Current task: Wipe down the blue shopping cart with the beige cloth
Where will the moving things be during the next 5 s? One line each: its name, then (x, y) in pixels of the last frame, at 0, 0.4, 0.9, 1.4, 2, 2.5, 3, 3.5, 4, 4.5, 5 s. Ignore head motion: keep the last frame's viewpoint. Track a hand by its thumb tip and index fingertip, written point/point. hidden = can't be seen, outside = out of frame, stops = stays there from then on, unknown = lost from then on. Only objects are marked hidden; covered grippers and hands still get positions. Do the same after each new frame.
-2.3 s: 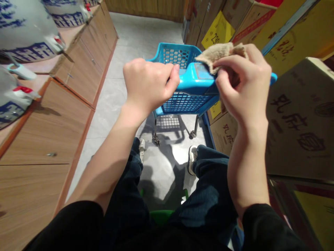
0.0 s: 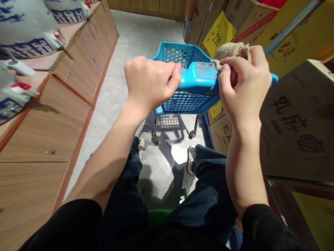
beige cloth: (232, 53) (227, 52) (221, 53) (214, 54) (212, 54) (216, 53) (217, 53) (222, 53) (230, 52) (232, 52) (225, 53)
right hand: (222, 66)/(216, 69) (222, 64)/(214, 68) (217, 68)/(209, 68) (211, 71)/(203, 71) (208, 69)/(202, 72) (213, 68)/(206, 71) (216, 68)/(207, 71) (218, 68)/(209, 70) (229, 61)/(217, 68) (231, 60)/(217, 68) (225, 62)/(214, 70)

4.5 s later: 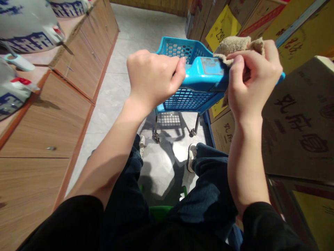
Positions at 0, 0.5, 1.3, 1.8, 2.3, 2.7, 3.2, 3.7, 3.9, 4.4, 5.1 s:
beige cloth: (238, 47) (231, 47) (233, 47) (238, 48) (246, 48) (234, 48) (228, 47) (228, 48) (243, 48) (243, 47) (234, 47)
right hand: (237, 55)/(222, 64) (231, 57)/(218, 66) (231, 60)/(219, 65) (239, 58)/(223, 66) (246, 51)/(233, 65) (236, 56)/(223, 65) (229, 56)/(218, 65) (226, 57)/(217, 67) (237, 52)/(228, 67) (238, 53)/(227, 67) (229, 56)/(221, 68)

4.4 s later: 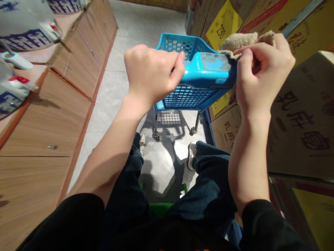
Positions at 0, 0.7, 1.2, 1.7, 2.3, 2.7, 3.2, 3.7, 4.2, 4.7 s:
beige cloth: (244, 42) (235, 42) (233, 42) stops
right hand: (239, 48)/(228, 63) (230, 50)/(221, 64) (229, 51)/(220, 63) (230, 49)/(218, 63) (229, 52)/(218, 63) (231, 54)/(218, 62) (229, 52)/(219, 61) (230, 51)/(218, 62) (233, 52)/(219, 63) (232, 52)/(219, 63)

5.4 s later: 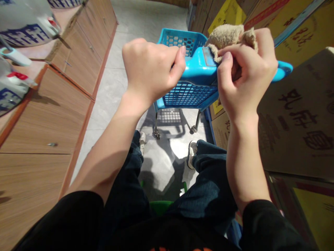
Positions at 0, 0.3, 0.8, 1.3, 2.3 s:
beige cloth: (230, 37) (239, 36) (231, 37) (222, 38) (225, 36)
right hand: (225, 51)/(216, 60) (233, 49)/(224, 60) (223, 49)/(217, 59) (221, 50)/(211, 61) (220, 47)/(213, 58)

